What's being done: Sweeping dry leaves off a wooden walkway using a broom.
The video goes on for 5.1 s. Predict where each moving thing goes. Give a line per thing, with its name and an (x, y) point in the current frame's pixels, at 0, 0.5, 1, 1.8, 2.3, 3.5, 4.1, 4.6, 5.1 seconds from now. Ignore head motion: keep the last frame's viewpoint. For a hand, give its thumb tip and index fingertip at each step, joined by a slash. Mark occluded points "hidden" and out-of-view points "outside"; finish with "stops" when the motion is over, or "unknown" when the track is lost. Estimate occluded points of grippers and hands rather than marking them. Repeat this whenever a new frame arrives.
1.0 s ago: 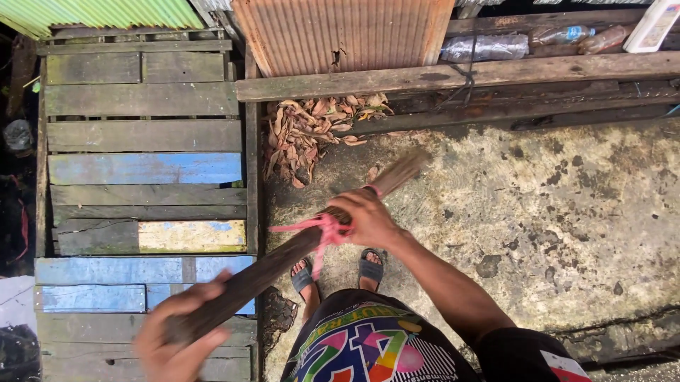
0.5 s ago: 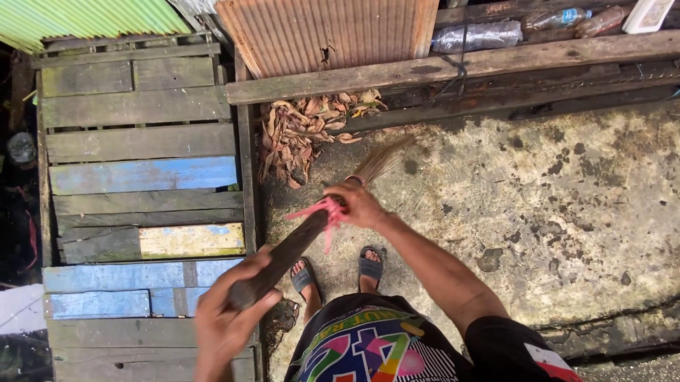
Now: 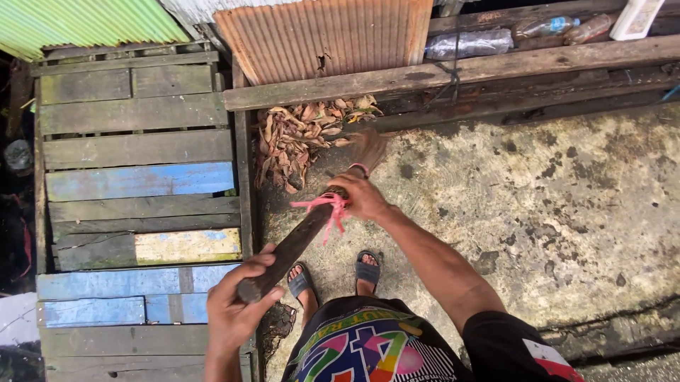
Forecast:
stick broom with wooden handle and pink string: (324, 210) (382, 227) (327, 222) (382, 227) (309, 252) (224, 266) (239, 257) (165, 287) (210, 279)
left hand: (277, 295)/(263, 270) (306, 311)/(295, 281) (287, 324)/(270, 287) (319, 315)/(310, 282) (268, 355)/(252, 320) outside (161, 321)/(149, 294) outside/(85, 349) (108, 375)/(98, 338)
right hand: (337, 204)/(327, 184) (412, 228)/(390, 199) (331, 226)/(319, 204) (409, 226)/(386, 200) (311, 247)/(309, 230) (253, 265)/(236, 238) (264, 257)/(249, 234) (208, 299)/(169, 251) (225, 285)/(223, 262)

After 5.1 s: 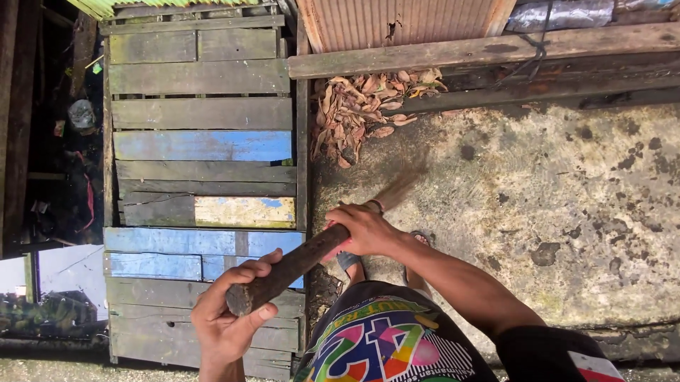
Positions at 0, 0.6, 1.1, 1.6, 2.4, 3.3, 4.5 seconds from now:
stick broom with wooden handle and pink string: (331, 236) (284, 235) (343, 189) (309, 210) (372, 194) (377, 217) (500, 150)
left hand: (272, 314)/(257, 278) (146, 335)/(166, 316) (305, 235)/(289, 210) (235, 350)/(208, 306) (346, 259)/(325, 226) (373, 325)/(343, 283) (507, 211)/(506, 179)
right hand: (326, 246)/(328, 223) (278, 237)/(264, 228) (350, 195)/(338, 175) (298, 218)/(293, 204) (359, 213)/(352, 180) (357, 234)/(347, 211) (459, 163)/(466, 141)

